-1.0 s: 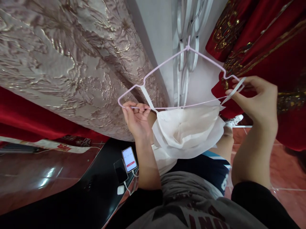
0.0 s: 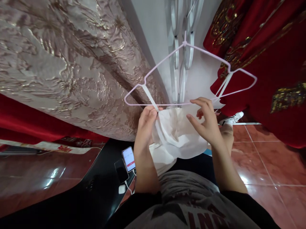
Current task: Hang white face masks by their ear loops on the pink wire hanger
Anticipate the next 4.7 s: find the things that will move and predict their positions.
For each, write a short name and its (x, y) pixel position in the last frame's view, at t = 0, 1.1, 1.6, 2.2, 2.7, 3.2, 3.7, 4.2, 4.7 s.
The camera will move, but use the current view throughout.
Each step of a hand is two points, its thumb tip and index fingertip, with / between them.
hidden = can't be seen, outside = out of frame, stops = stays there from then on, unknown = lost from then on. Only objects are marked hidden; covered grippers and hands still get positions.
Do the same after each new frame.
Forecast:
pink wire hanger: (187, 76) (178, 79) (180, 78) (189, 76) (187, 78) (185, 77) (183, 79) (183, 78) (179, 79)
white mask-like fabric piece with loop straps: (182, 130) (179, 131) (187, 129) (172, 134) (170, 137) (176, 133) (187, 132) (178, 132) (179, 135)
left hand: (155, 109)/(158, 110) (137, 105)/(143, 109) (137, 104)/(143, 109) (132, 110)/(129, 105) (133, 89)/(138, 96) (135, 101)/(140, 102) (131, 99)/(135, 104) (133, 102)/(138, 103) (131, 112)/(146, 113)
right hand: (188, 114)/(189, 102) (212, 100)/(209, 97) (258, 78)/(268, 69) (205, 103)/(208, 92) (202, 103)/(203, 95) (198, 108)/(201, 96) (220, 89)/(229, 81) (189, 115)/(187, 103) (191, 110)/(190, 103)

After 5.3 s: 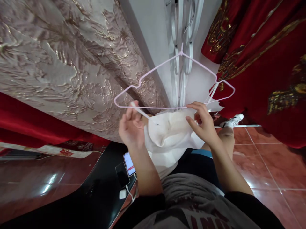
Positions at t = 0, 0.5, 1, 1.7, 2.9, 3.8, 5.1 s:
pink wire hanger: (178, 83) (178, 84) (179, 84) (182, 80) stops
white mask-like fabric piece with loop straps: (171, 134) (182, 135) (184, 133) (188, 135) (171, 134) (175, 138) (181, 133)
left hand: (125, 111)/(133, 104) (153, 106)/(156, 108) (153, 107)/(155, 104) (156, 107)/(158, 103) (125, 89)/(126, 80) (136, 79)/(140, 78) (147, 106)/(150, 112)
right hand: (187, 117)/(186, 107) (215, 100)/(213, 97) (230, 83)/(241, 67) (246, 114)/(269, 100) (197, 108)/(207, 95) (196, 108)/(206, 95) (219, 95)/(229, 80)

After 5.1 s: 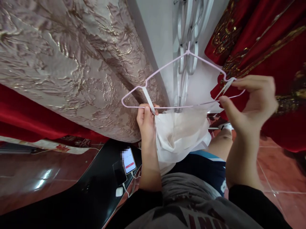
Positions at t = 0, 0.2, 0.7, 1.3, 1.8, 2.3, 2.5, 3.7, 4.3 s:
white mask-like fabric piece with loop straps: (182, 133) (184, 134) (182, 135) (180, 135) (171, 134) (183, 133) (180, 134) (169, 138) (176, 136)
left hand: (149, 105)/(151, 110) (149, 105)/(151, 111) (151, 105)/(152, 111) (161, 118)/(163, 119) (106, 104)/(107, 96) (148, 105)/(153, 114) (147, 104)/(151, 114) (130, 99)/(132, 101) (148, 106)/(151, 107)
right hand: (221, 96)/(233, 82) (219, 94)/(226, 83) (210, 103)/(216, 92) (182, 118)/(180, 105) (182, 118)/(180, 106) (212, 105)/(215, 97) (211, 100)/(207, 98) (190, 114)/(194, 107) (186, 117)/(189, 108)

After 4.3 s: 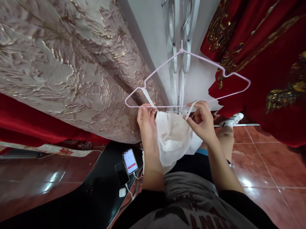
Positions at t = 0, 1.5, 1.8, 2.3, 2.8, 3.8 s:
pink wire hanger: (185, 81) (183, 81) (184, 81) (175, 82) (175, 83) (184, 81)
white mask-like fabric piece with loop straps: (174, 135) (176, 135) (169, 133) (177, 133) (179, 133) (168, 135)
left hand: (144, 106)/(149, 108) (152, 113)/(156, 117) (108, 107)/(101, 100) (140, 107)/(149, 111) (139, 106)/(147, 112) (126, 106)/(118, 99)
right hand: (184, 116)/(186, 106) (188, 111)/(185, 105) (190, 112)/(186, 106) (206, 111)/(211, 102) (204, 107)/(198, 102) (191, 115)/(197, 99)

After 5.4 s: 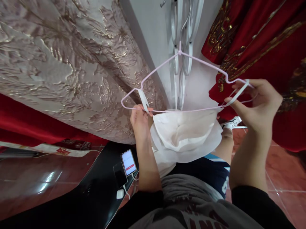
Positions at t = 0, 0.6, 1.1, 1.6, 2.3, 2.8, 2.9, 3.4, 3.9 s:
pink wire hanger: (184, 83) (182, 84) (181, 80) (182, 80) (185, 81) (178, 82) stops
white mask-like fabric piece with loop straps: (185, 134) (180, 136) (177, 133) (177, 133) (173, 132) (175, 134) (178, 132) (178, 134) (176, 134)
left hand: (137, 100)/(143, 110) (138, 102)/(142, 110) (143, 105)/(147, 111) (149, 108)/(148, 108) (103, 92)/(117, 88) (143, 102)/(147, 107) (145, 103)/(147, 108) (143, 102)/(146, 109) (141, 100)/(145, 108)
right hand: (218, 102)/(234, 85) (212, 89)/(223, 81) (185, 123)/(183, 103) (185, 110)/(186, 103) (183, 101)/(189, 105) (182, 107)/(184, 109) (196, 104)/(200, 104) (208, 100)/(207, 99) (202, 94)/(206, 86)

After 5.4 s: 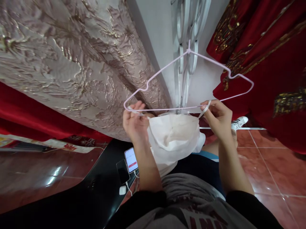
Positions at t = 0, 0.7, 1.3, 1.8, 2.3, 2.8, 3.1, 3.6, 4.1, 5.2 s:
pink wire hanger: (189, 81) (192, 80) (190, 81) (185, 83) (185, 83) (186, 85) (188, 83) (189, 82) (188, 83) (183, 84)
white mask-like fabric piece with loop straps: (174, 135) (174, 136) (177, 136) (192, 131) (189, 132) (180, 136) (181, 136) (179, 137) (172, 134) (181, 136)
left hand: (138, 110)/(134, 107) (148, 90)/(149, 99) (146, 101)/(149, 104) (140, 98)/(141, 104) (141, 98)/(142, 104) (141, 98)/(142, 106) (146, 103)/(146, 109) (153, 115)/(158, 118) (135, 108)/(133, 103) (146, 109)/(153, 114)
right hand: (201, 106)/(201, 108) (194, 113)/(201, 105) (192, 116)/(199, 106) (249, 92)/(257, 88) (255, 96)/(253, 91) (222, 92)/(225, 81) (204, 113)/(199, 106) (189, 108)/(190, 111) (189, 110)/(189, 112) (207, 114)/(208, 114)

